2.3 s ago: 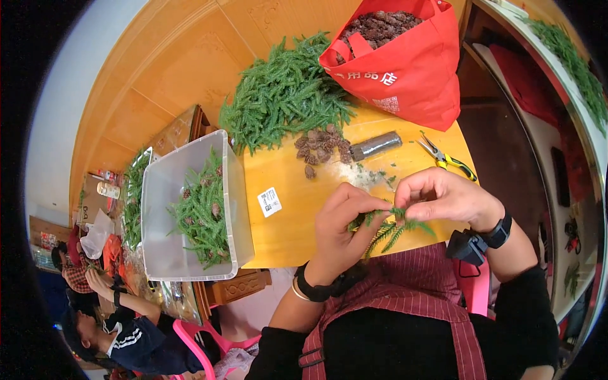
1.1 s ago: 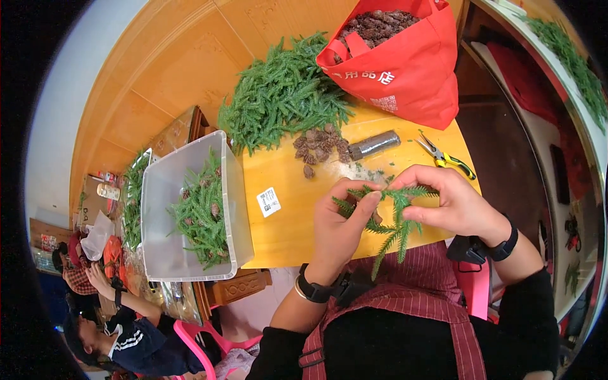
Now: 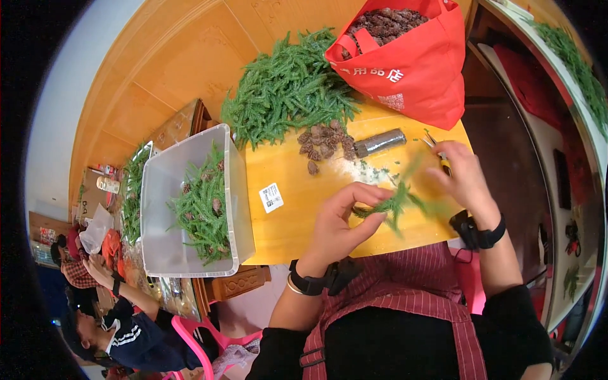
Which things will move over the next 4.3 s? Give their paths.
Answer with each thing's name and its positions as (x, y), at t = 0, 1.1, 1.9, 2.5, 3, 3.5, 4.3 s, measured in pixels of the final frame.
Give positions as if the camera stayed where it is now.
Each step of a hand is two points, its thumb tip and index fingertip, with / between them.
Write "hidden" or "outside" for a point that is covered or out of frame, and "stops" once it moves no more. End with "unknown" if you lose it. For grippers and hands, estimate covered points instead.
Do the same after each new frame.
green artificial pine sprig: (395, 201) (358, 187) (372, 201) (366, 218) (317, 195) stops
yellow and black pliers: (442, 156) (406, 202) (391, 201) (384, 208) (418, 177) (423, 174) (436, 167)
small brown pine cone: (313, 168) (313, 168) (313, 168) (313, 168) (313, 168) (309, 169) (329, 180)
left hand: (381, 215)/(380, 206) (355, 193)/(351, 190) (367, 202)/(364, 203) (360, 206)/(359, 207) (335, 187)/(330, 186) (315, 168)/(306, 163) (330, 186)/(322, 163)
right hand: (434, 176)/(434, 150) (417, 227)/(415, 227) (401, 226)/(420, 227) (394, 229)/(408, 230) (424, 195)/(433, 190) (397, 168)/(400, 160) (396, 122)/(399, 121)

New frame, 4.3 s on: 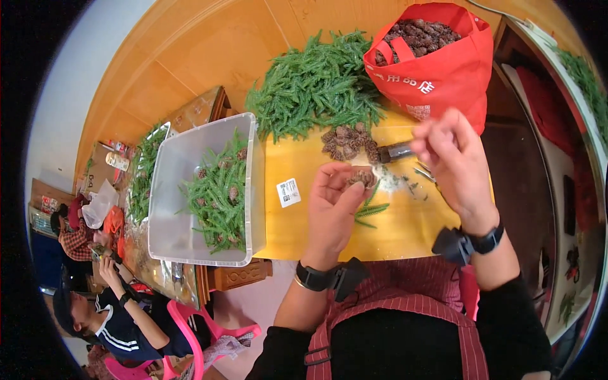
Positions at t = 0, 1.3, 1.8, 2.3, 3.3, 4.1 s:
small brown pine cone: (361, 180) (410, 184) (416, 190) (411, 192) (412, 192) (410, 197)
thin brown wire: (403, 143) (415, 189) (419, 192) (414, 195) stops
left hand: (357, 185)/(351, 163) (406, 202)/(393, 174) (399, 199)/(394, 181) (393, 198)/(391, 178) (392, 191)/(401, 177) (397, 197)/(409, 179)
right hand: (431, 131)/(434, 131) (421, 191)/(434, 191) (422, 194)/(434, 194) (418, 200)/(429, 199) (419, 199)/(429, 199) (420, 206)/(430, 201)

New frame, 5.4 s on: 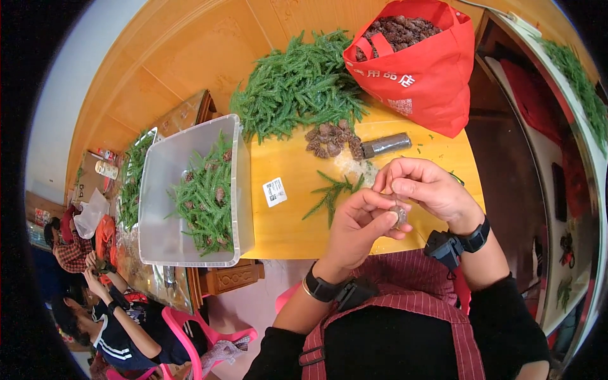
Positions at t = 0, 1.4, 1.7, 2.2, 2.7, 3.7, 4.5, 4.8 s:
yellow and black pliers: (454, 178) (454, 178) (454, 178) (454, 178) (451, 182) (448, 188) (433, 202) (433, 202)
small brown pine cone: (397, 215) (395, 219) (396, 212) (391, 205) (395, 198) (375, 191) stops
thin brown wire: (392, 198) hidden hidden (398, 191) (403, 188) (395, 179) stops
left hand: (390, 215)/(389, 205) (391, 214)/(388, 209) (388, 208)/(385, 203) (386, 204)/(385, 196) (386, 191)/(391, 187) (384, 201)/(375, 178) (390, 205)/(376, 183) (391, 205)/(377, 182)
right hand: (395, 183)/(394, 193) (405, 218)/(408, 207) (407, 213)/(413, 204) (401, 206)/(408, 200) (405, 196)/(412, 191) (451, 207)/(448, 203) (438, 222)/(441, 216) (437, 221)/(443, 216)

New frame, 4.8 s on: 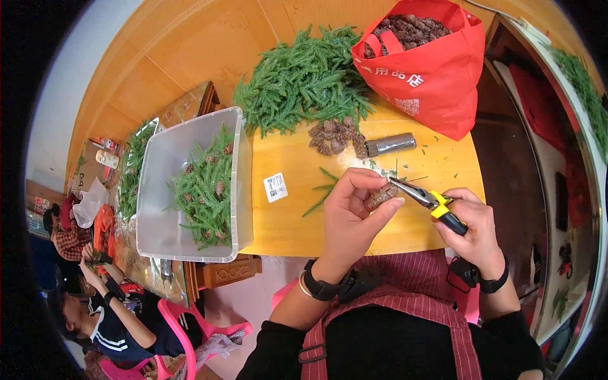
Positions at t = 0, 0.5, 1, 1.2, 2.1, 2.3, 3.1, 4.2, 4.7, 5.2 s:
green artificial pine sprig: (324, 190) (324, 190) (324, 190) (324, 190) (324, 190) (324, 190) (351, 195) (392, 200) (391, 198) (387, 191)
yellow and black pliers: (437, 205) (444, 206) (442, 205) (445, 199) (454, 180) (448, 180) (446, 175) stops
small brown pine cone: (381, 197) (393, 195) (397, 189) (400, 190) (379, 178) (382, 184) (424, 189) (413, 214) (417, 212) (422, 219)
thin brown wire: (400, 178) (406, 177) (407, 173) (412, 173) (389, 166) (392, 171) (438, 176) hidden hidden hidden
left hand: (396, 207)/(382, 183) (374, 181)/(392, 180) (394, 193)/(392, 177) (388, 183)/(396, 174) (384, 188)/(371, 164) (386, 195)/(376, 169) (358, 200)/(342, 195) (383, 211)/(380, 173) (378, 190)/(374, 175) (375, 187)/(369, 177)

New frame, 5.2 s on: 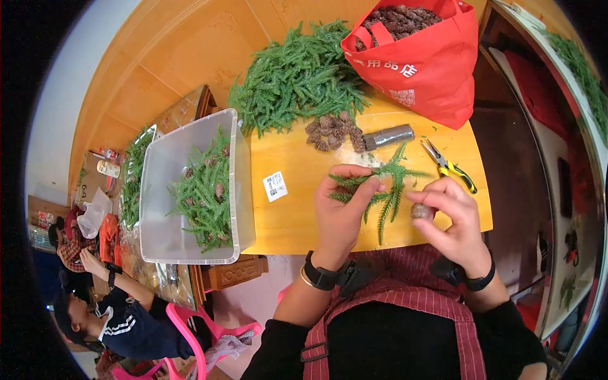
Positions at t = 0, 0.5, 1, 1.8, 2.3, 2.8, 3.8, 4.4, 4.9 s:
green artificial pine sprig: (385, 184) (386, 182) (388, 180) (394, 180) (394, 183) (401, 200) (388, 219) (393, 185) (392, 192)
small brown pine cone: (423, 211) (406, 195) (401, 190) (400, 187) (399, 191) (406, 220) (402, 227) (400, 215) (398, 204)
left hand: (373, 181)/(366, 171) (375, 188)/(369, 178) (376, 186)/(366, 177) (385, 183)/(383, 174) (395, 197)/(384, 180) (397, 224)/(392, 209) (400, 235)/(398, 219) (399, 208)/(395, 194) (394, 208)/(382, 184)
right hand: (419, 219)/(417, 196) (404, 204)/(418, 189) (402, 199)/(417, 186) (403, 197)/(416, 195) (400, 203)/(416, 200) (421, 208)/(416, 183) (409, 222)/(410, 207) (418, 197)/(418, 187) (450, 199)/(460, 180)

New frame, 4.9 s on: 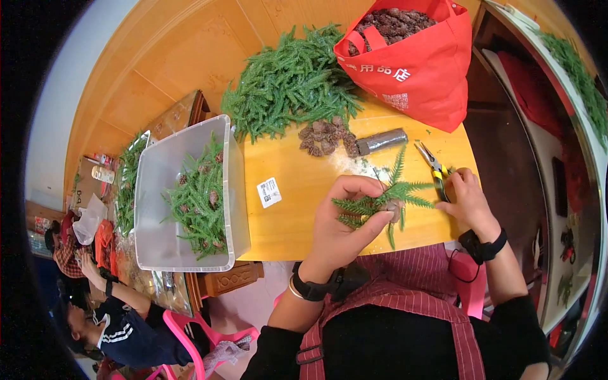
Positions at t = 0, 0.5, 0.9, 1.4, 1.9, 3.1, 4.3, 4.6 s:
green artificial pine sprig: (385, 199) (386, 204) (382, 231) (390, 250) (388, 226) (379, 225) (366, 217) (367, 220)
yellow and black pliers: (438, 170) (481, 181) (461, 194) (454, 201) (453, 194) (447, 188) (435, 186) (434, 191)
small brown pine cone: (391, 211) (385, 216) (381, 242) (379, 254) (383, 236) (373, 232) (363, 225) (362, 228)
thin brown wire: (379, 180) (384, 180) (394, 204) hidden hidden hidden hidden hidden
left hand: (387, 215)/(375, 191) (381, 222)/(373, 194) (378, 244)/(366, 207) (376, 250)/(375, 215) (380, 240)/(369, 210) (358, 227)/(373, 192) (351, 219)/(362, 186) (348, 219)/(364, 193)
right hand: (444, 202)/(453, 183) (489, 211)/(482, 213) (474, 229)/(491, 207) (466, 226)/(483, 205) (467, 215)/(488, 202) (462, 225)/(473, 200) (454, 224)/(461, 205) (452, 225)/(460, 206)

